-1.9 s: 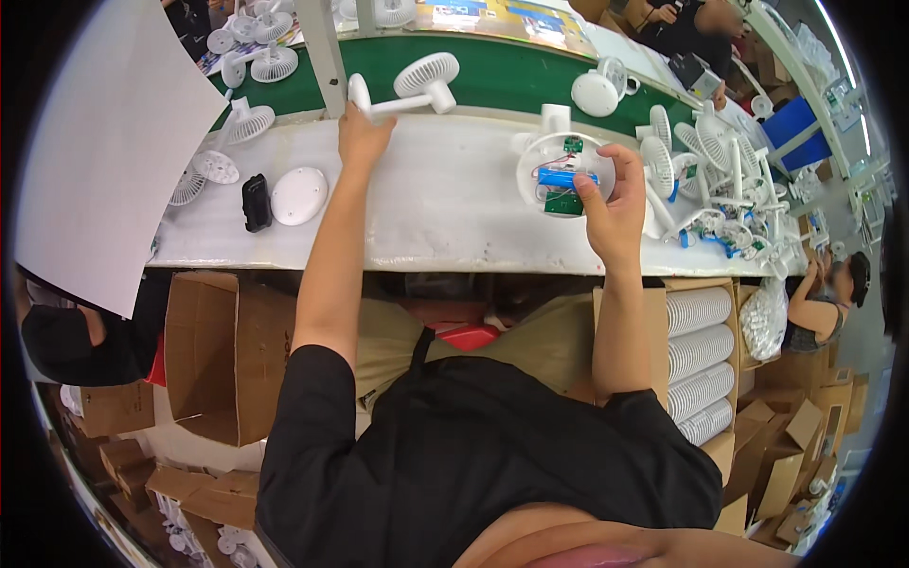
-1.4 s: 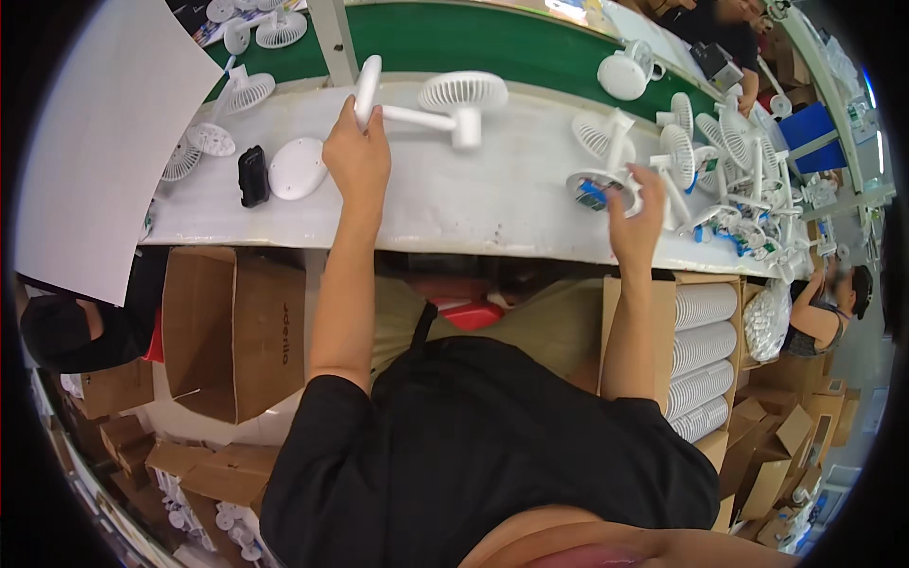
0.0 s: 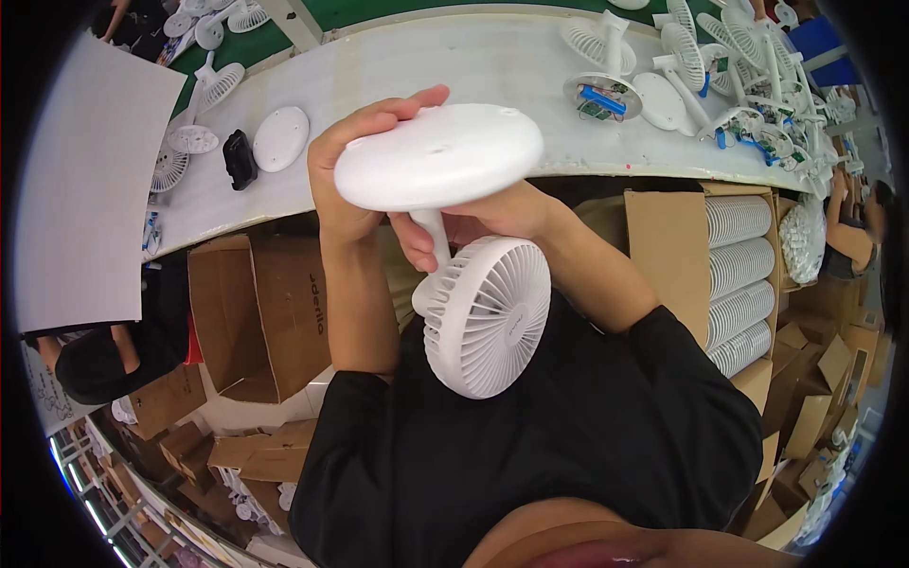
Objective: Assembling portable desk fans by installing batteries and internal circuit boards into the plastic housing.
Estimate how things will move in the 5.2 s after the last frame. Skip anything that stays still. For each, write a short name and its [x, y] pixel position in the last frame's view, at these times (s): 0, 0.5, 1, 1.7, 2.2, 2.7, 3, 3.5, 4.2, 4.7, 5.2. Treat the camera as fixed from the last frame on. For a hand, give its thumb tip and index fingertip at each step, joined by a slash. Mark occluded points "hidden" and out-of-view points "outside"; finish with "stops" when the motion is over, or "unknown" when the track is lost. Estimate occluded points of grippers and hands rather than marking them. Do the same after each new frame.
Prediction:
white desk fan: [452, 256] [465, 194] [452, 74] [450, 47] [484, 43] [434, 77] [355, 182] [200, 369] [154, 238] [189, 166] [196, 180]
round white base cover: [439, 152] [487, 197] [497, 6] [390, 72] [349, 101] [442, 32] stops
left hand: [408, 181]/[383, 104] [316, 149]/[324, 116] [337, 132]/[336, 125] [314, 124]/[318, 115] [318, 85]/[326, 63] [440, 179]/[391, 92] [416, 207]/[379, 169] [215, 388]/[208, 382] [143, 264]/[154, 262] [132, 186]/[137, 204] [121, 175]/[134, 186]
right hand: [433, 203]/[377, 202] [483, 234]/[448, 141] [507, 33]/[491, 10] [415, 64]/[412, 52] [436, 38]/[436, 29] [434, 13]/[415, 33] [395, 77]/[369, 102] [341, 162]/[332, 168] [425, 83]/[414, 80] [421, 84]/[412, 82] [403, 105]/[393, 104]

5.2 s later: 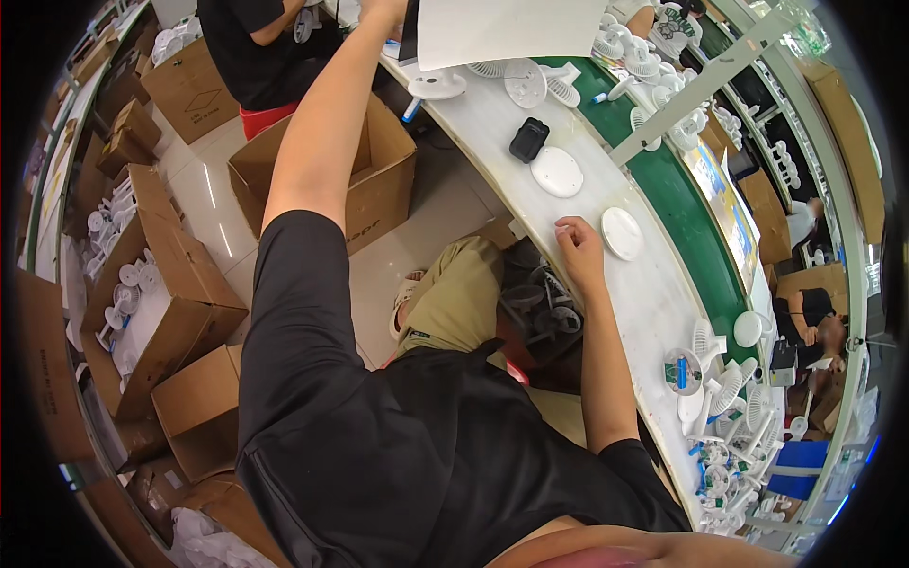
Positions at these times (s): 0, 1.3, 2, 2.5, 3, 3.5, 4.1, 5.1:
white desk fan: [433, 81] [300, 85] [375, 87] [488, 92] [455, 96] [430, 64] stops
white desk fan: hidden hidden hidden hidden hidden hidden [597, 129] [608, 236]
blue cylindrical battery: hidden hidden hidden hidden hidden hidden [548, 111] [564, 284]
left hand: outside/[408, 14] [297, 89]/[294, 98] [343, 93]/[344, 102] [419, 61]/[414, 72] [400, 72]/[397, 82] [477, 188]/[491, 178] [464, 250]/[481, 229] [506, 217]/[527, 178]

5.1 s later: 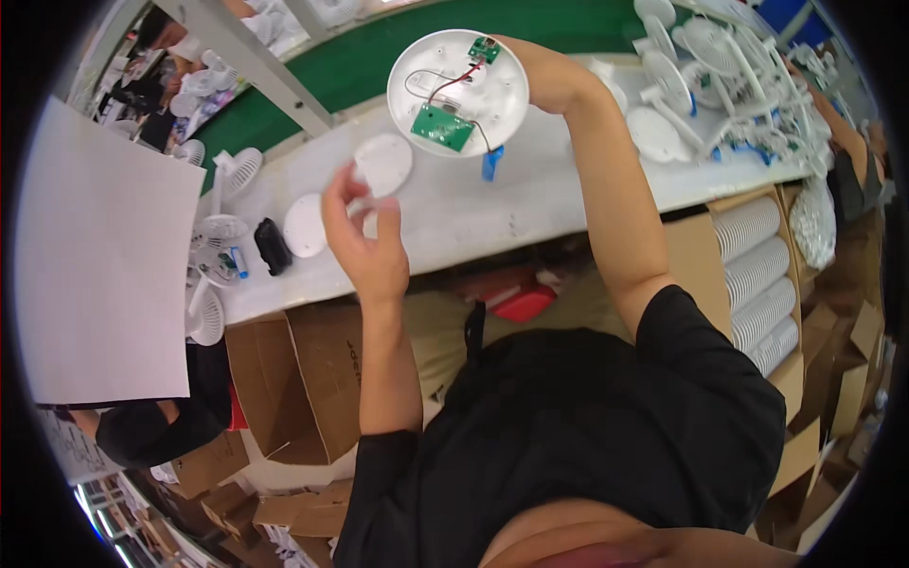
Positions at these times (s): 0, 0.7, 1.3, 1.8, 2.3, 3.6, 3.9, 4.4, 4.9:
white desk fan: [457, 94] [484, 189] [466, 194] [467, 150] [499, 152] [486, 193] [495, 236] [463, 254] [414, 249]
round white base cover: [381, 165] [381, 165] [381, 165] [381, 165] [381, 165] [381, 165] [381, 165] [405, 104] [477, 154]
blue cylindrical battery: [491, 163] [523, 264] [522, 260] [542, 195] [607, 114] [489, 201] [506, 269] [469, 281] [407, 266]
left hand: [396, 205]/[363, 167] [455, 181]/[445, 124] [426, 190]/[421, 142] [421, 164]/[391, 150] [462, 174]/[434, 158] [459, 223]/[448, 207] [480, 287]/[469, 271] [461, 293]/[424, 281] [373, 284]/[362, 272]
right hand: [472, 92]/[448, 66] [492, 156]/[478, 137] [452, 153]/[443, 139] [531, 263]/[513, 252] [597, 133]/[586, 94] [546, 136]/[531, 120] [441, 111]/[438, 104] [445, 105]/[434, 84] [502, 123]/[497, 92]

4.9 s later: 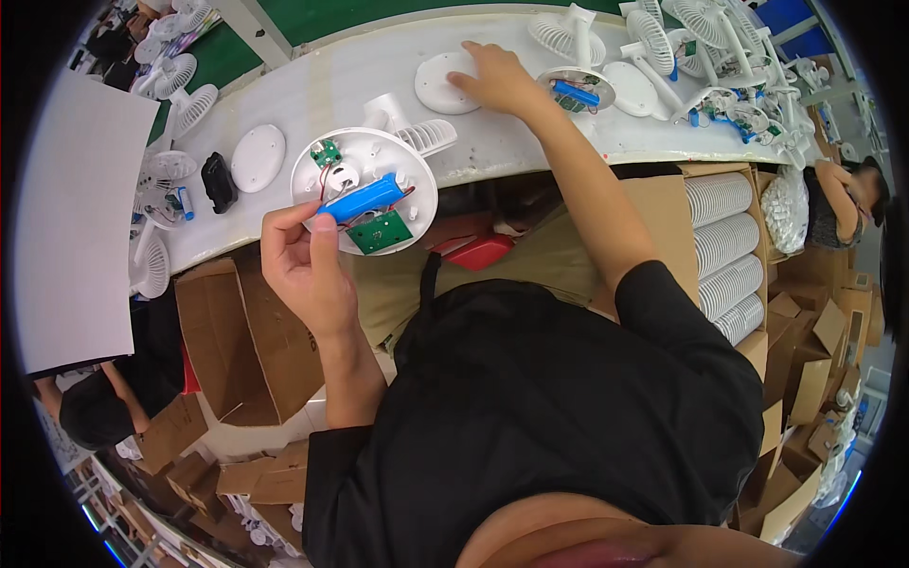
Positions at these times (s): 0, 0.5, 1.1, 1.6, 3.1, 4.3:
white desk fan: [369, 182] [392, 160] [377, 123] [381, 120] [459, 177] [472, 169]
round white base cover: [447, 82] [524, 121] [384, 180] [414, 166] [379, 250] [376, 275]
blue cylindrical battery: [361, 200] [392, 166] hidden hidden hidden hidden
left hand: [322, 219]/[311, 205] [342, 202]/[330, 173] [376, 211]/[329, 164] [392, 234]/[347, 176] [272, 231]/[357, 207] [264, 233]/[353, 221]
right hand: [468, 75]/[467, 45] [571, 91]/[581, 48] [462, 155]/[454, 84] [451, 168]/[439, 94] [412, 266]/[372, 175] [394, 309]/[360, 164]

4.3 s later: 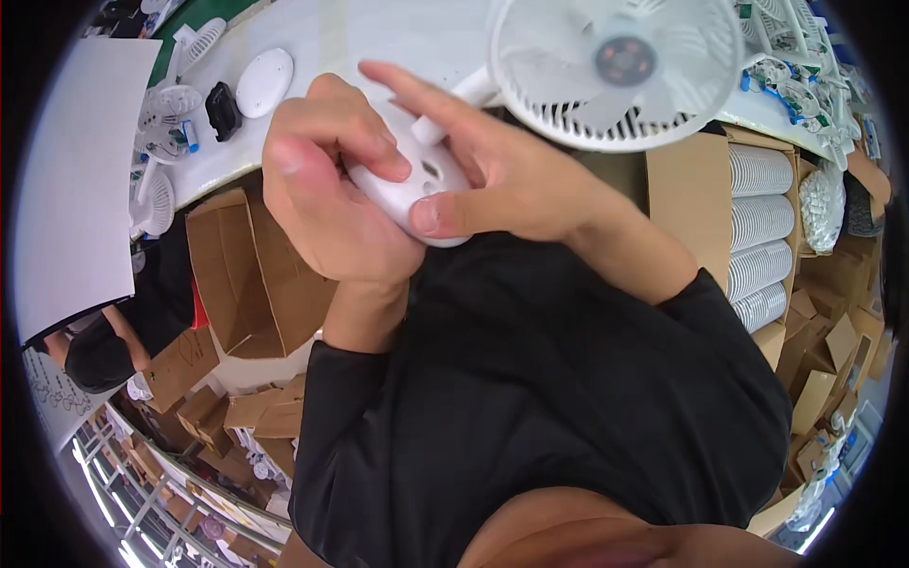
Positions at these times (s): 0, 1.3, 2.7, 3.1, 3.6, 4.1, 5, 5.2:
white desk fan: hidden hidden [513, 47] [489, 64] [475, 84] [495, 82] [475, 81] [474, 86]
white desk fan: [511, 92] outside hidden hidden hidden hidden hidden hidden
round white base cover: [391, 202] [414, 24] hidden hidden hidden hidden hidden hidden
round white base cover: [674, 39] [674, 39] [674, 39] [674, 39] [674, 39] [655, 41] [606, 60] [637, 81]
left hand: [262, 152]/[368, 139] [351, 61]/[360, 62] [512, 76]/[446, 10] [446, 84]/[429, 51] [412, 105]/[417, 81] [430, 98]/[439, 78] [409, 103]/[381, 54] [402, 111]/[373, 60]
right hand: [410, 243]/[383, 86] [438, 47]/[420, 4] [569, 22]/[550, 18] [545, 70]/[533, 8] [533, 117]/[516, 23] [649, 45]/[678, 40] [628, 63]/[633, 47] [656, 87]/[668, 52]

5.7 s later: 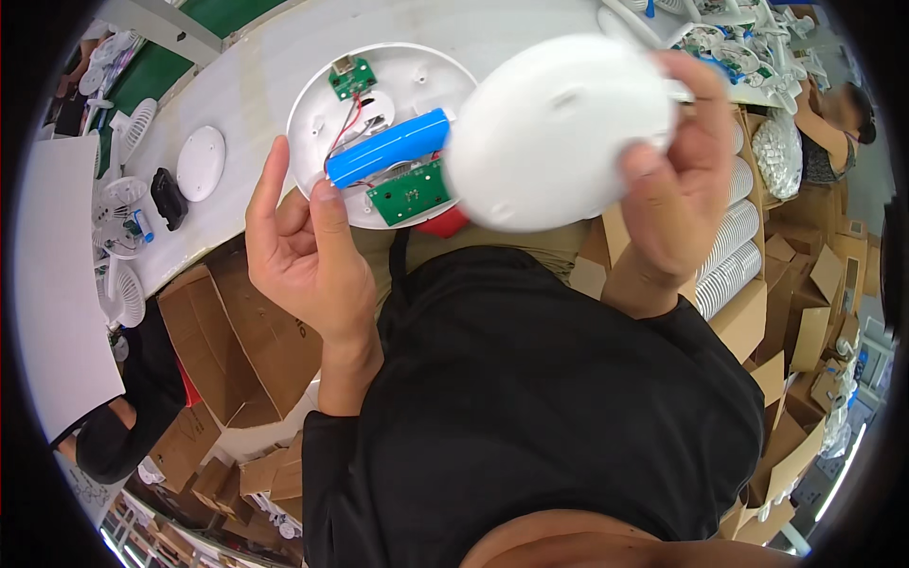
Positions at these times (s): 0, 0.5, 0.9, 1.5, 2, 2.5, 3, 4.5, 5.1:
white desk fan: [384, 135] [378, 106] [393, 106] [387, 150] [390, 150] [413, 165] [415, 167] [444, 168] [483, 205]
round white base cover: [560, 133] [437, 156] [419, 174] [404, 217] [380, 222] [320, 256] [319, 268] [311, 276] [339, 292]
left hand: [326, 189]/[280, 145] [365, 204]/[315, 156] [377, 247]/[326, 182] [371, 266]/[332, 191] [276, 203]/[344, 165] [209, 223]/[289, 188] [201, 179]/[277, 171] [186, 225]/[317, 191] [233, 200]/[341, 178]
right hand: [634, 159]/[650, 44] [486, 145]/[461, 56] [462, 177]/[442, 93] [438, 245]/[409, 140] [409, 256]/[370, 178] [382, 237]/[337, 150] [381, 284]/[327, 161] [371, 304]/[321, 135] [424, 330]/[335, 130]

